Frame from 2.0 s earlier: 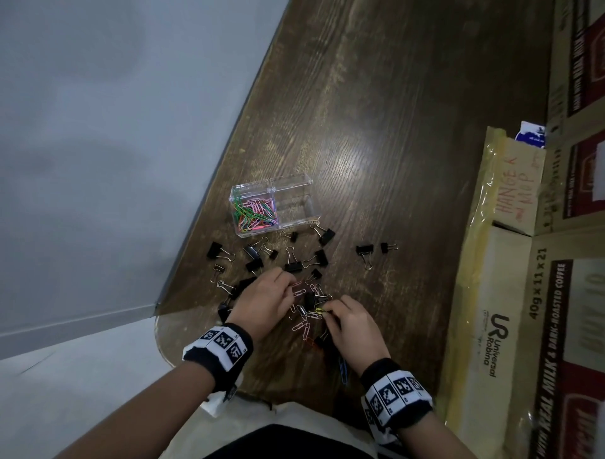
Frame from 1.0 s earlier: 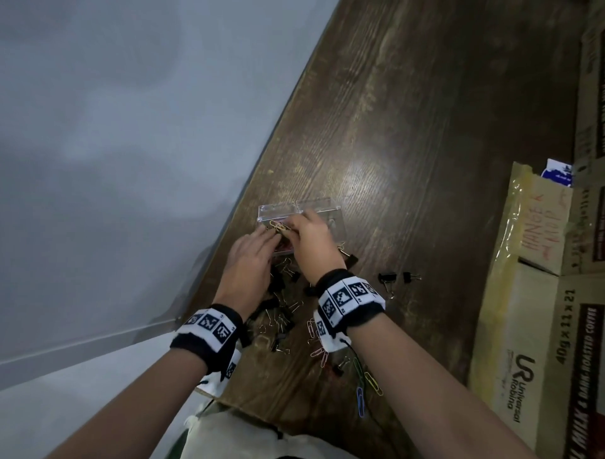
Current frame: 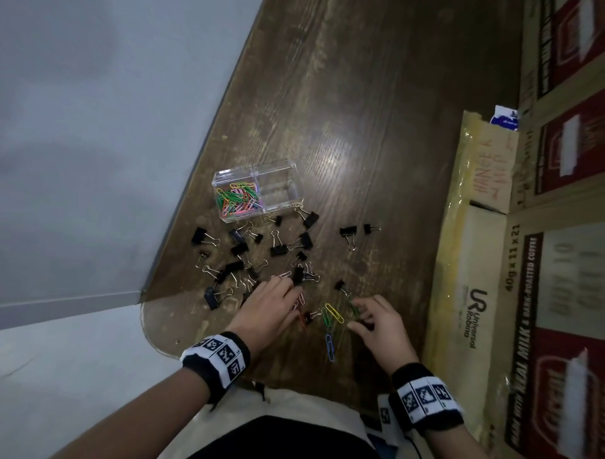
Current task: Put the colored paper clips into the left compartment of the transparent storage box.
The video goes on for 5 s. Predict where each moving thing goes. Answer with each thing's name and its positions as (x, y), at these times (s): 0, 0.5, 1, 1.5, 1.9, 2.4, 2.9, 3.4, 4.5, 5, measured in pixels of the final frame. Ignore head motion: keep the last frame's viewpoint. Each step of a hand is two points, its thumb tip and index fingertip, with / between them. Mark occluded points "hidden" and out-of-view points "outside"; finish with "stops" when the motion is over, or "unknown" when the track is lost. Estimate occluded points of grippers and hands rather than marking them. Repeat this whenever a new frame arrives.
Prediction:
yellow paper clip: (334, 312) (334, 312) (336, 306) (332, 307) (327, 293) (248, 191) hidden hidden hidden hidden
blue paper clip: (330, 347) (330, 347) (330, 347) (330, 347) (330, 347) (330, 347) (330, 347) (330, 347) (333, 307) (332, 303)
green paper clip: (327, 320) (327, 320) (327, 320) (327, 320) (327, 320) (327, 320) (327, 320) (327, 320) (328, 300) (328, 299)
left hand: (297, 314)/(299, 290) (313, 330)/(303, 309) (294, 323)/(289, 316) (278, 304)/(275, 304) (263, 300)/(279, 290) (254, 269)/(261, 265) (225, 188)/(224, 183) (278, 261)/(276, 259) (290, 289)/(291, 274) (270, 294)/(276, 277)
right hand: (349, 327)/(349, 304) (334, 316)/(336, 303) (340, 311)/(337, 307) (338, 311)/(335, 312) (335, 303)/(334, 304) (261, 208)/(263, 209) (281, 220)/(277, 214) (334, 351)/(341, 332) (333, 312)/(334, 310) (333, 306)/(334, 307)

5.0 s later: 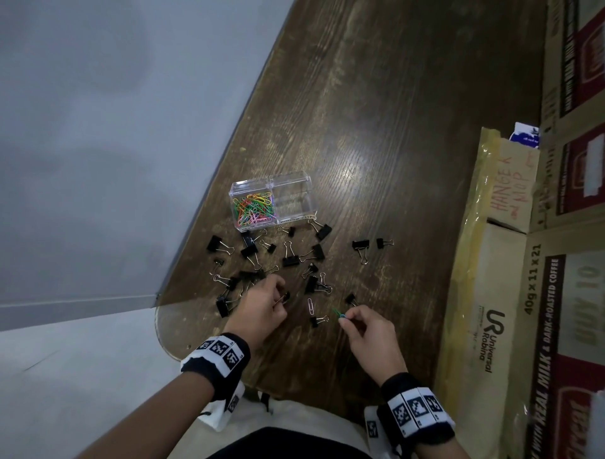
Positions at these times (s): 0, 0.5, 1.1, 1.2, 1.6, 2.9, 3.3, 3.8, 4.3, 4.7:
blue paper clip: (341, 316) (327, 304) (311, 301) (311, 302) (316, 302) hidden hidden hidden hidden hidden
green paper clip: (337, 312) (321, 299) (304, 301) (303, 303) (309, 304) hidden hidden hidden hidden hidden
pink paper clip: (310, 306) (310, 306) (310, 306) (310, 306) (310, 306) (310, 306) (310, 306) (310, 306) (310, 306) (282, 314)
pink paper clip: hidden hidden hidden hidden hidden hidden hidden (310, 281) (311, 283) (286, 309)
black binder clip: hidden hidden hidden hidden hidden (313, 277) (315, 286) (340, 278) (344, 276) (344, 276)
left hand: (280, 304)/(286, 287) (273, 277)/(276, 274) (272, 298)/(285, 294) (272, 296)/(281, 301) (282, 276)/(285, 271) (270, 305)/(285, 284) (291, 314)/(303, 294) (289, 304)/(300, 280) (289, 297)/(303, 281) (266, 319)/(279, 307)
right hand: (342, 320)/(344, 321) (327, 310)/(327, 308) (311, 300)/(307, 297) (311, 300)/(311, 297) (312, 303)/(313, 298) (321, 274)/(321, 254) (325, 293)/(321, 278) (354, 288)/(351, 280) (360, 288)/(359, 279) (372, 298)/(369, 289)

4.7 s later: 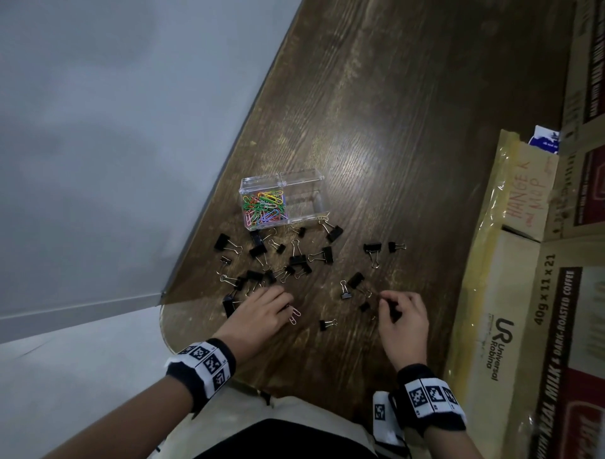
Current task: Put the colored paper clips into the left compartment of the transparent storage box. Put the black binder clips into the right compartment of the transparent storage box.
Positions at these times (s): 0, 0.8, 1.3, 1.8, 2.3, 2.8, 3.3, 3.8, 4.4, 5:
black binder clip: (355, 280) (355, 280) (355, 280) (356, 280) (332, 282) hidden hidden hidden hidden hidden
left hand: (274, 321)/(288, 310) (299, 293)/(295, 296) (269, 218)/(269, 205) (274, 311)/(251, 265) (281, 291)/(261, 246) (294, 313)/(274, 260) (279, 309)/(280, 290) (278, 283)/(279, 279) (307, 275)/(304, 261) (306, 244)/(307, 237)
right hand: (383, 304)/(380, 294) (369, 307)/(365, 297) (369, 306)/(366, 296) (364, 253)/(384, 228) (339, 289)/(349, 260) (333, 311)/(335, 280) (334, 298)/(331, 283) (333, 282)/(334, 273) (331, 222)/(329, 213) (326, 241)/(326, 231)

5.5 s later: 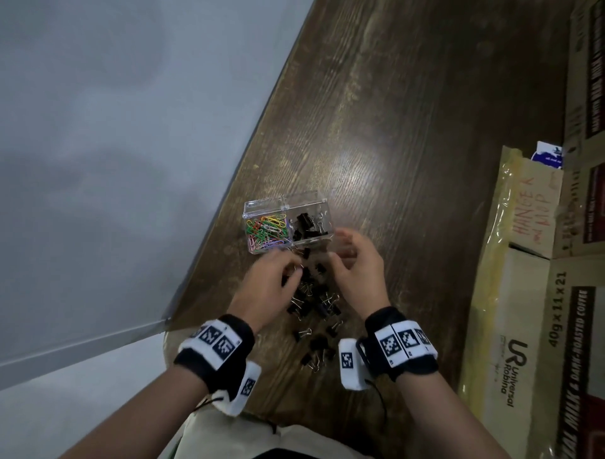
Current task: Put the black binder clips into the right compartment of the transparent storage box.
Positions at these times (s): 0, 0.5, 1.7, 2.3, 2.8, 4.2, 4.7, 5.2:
left hand: (302, 271)/(302, 263) (306, 330)/(308, 323) (292, 307)/(295, 292) (315, 216)/(314, 198) (295, 302)/(289, 267) (316, 234)/(308, 232) (297, 347)/(306, 323) (302, 272)/(306, 262)
right hand: (332, 254)/(333, 232) (329, 317)/(328, 303) (307, 322)/(308, 296) (325, 307)/(326, 303) (312, 221)/(316, 215) (324, 258)/(327, 249) (322, 301)/(319, 277) (317, 295)/(317, 285)

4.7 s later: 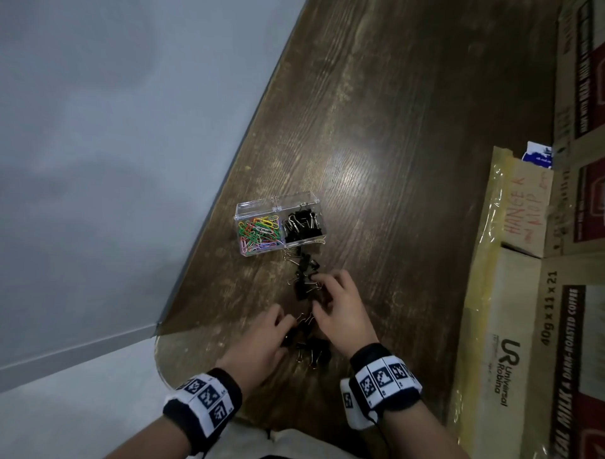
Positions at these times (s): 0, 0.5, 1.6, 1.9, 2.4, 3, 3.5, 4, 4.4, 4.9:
black binder clip: hidden hidden (312, 326) (313, 314) (314, 225) hidden hidden hidden hidden hidden
left hand: (290, 350)/(299, 325) (294, 274)/(298, 264) (282, 314)/(290, 307) (296, 264)/(298, 251) (304, 341)/(306, 320) (296, 269)/(297, 265) (285, 300)/(289, 283) (282, 300)/(285, 285) (274, 295)/(279, 280) (285, 286)/(288, 285)
right hand: (315, 303)/(311, 278) (310, 297)/(309, 287) (311, 333)/(307, 321) (315, 323)/(308, 306) (315, 235)/(316, 223) (313, 297)/(309, 282) (314, 226)/(317, 215) (315, 357)/(310, 341) (311, 338)/(307, 320) (307, 241)/(311, 237)

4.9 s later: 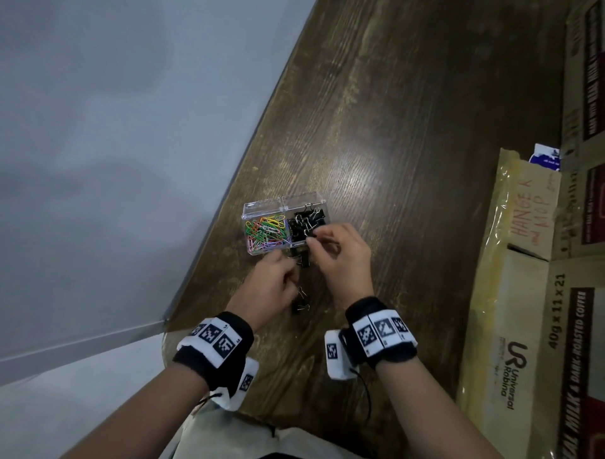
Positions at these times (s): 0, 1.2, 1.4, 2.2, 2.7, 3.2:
black binder clip: (303, 259) (301, 264) (300, 230) hidden hidden hidden
small black binder clip: (299, 303) (299, 303) (299, 303) (310, 273) (323, 227) hidden
left hand: (291, 285)/(294, 284) (306, 272)/(300, 267) (307, 232)/(305, 228) (276, 286)/(280, 279) (300, 233)/(301, 229) (309, 255)/(303, 219)
right hand: (313, 240)/(317, 237) (318, 253)/(318, 244) (318, 242)/(319, 233) (307, 281)/(314, 274) (322, 236)/(323, 219) (318, 245)/(318, 227)

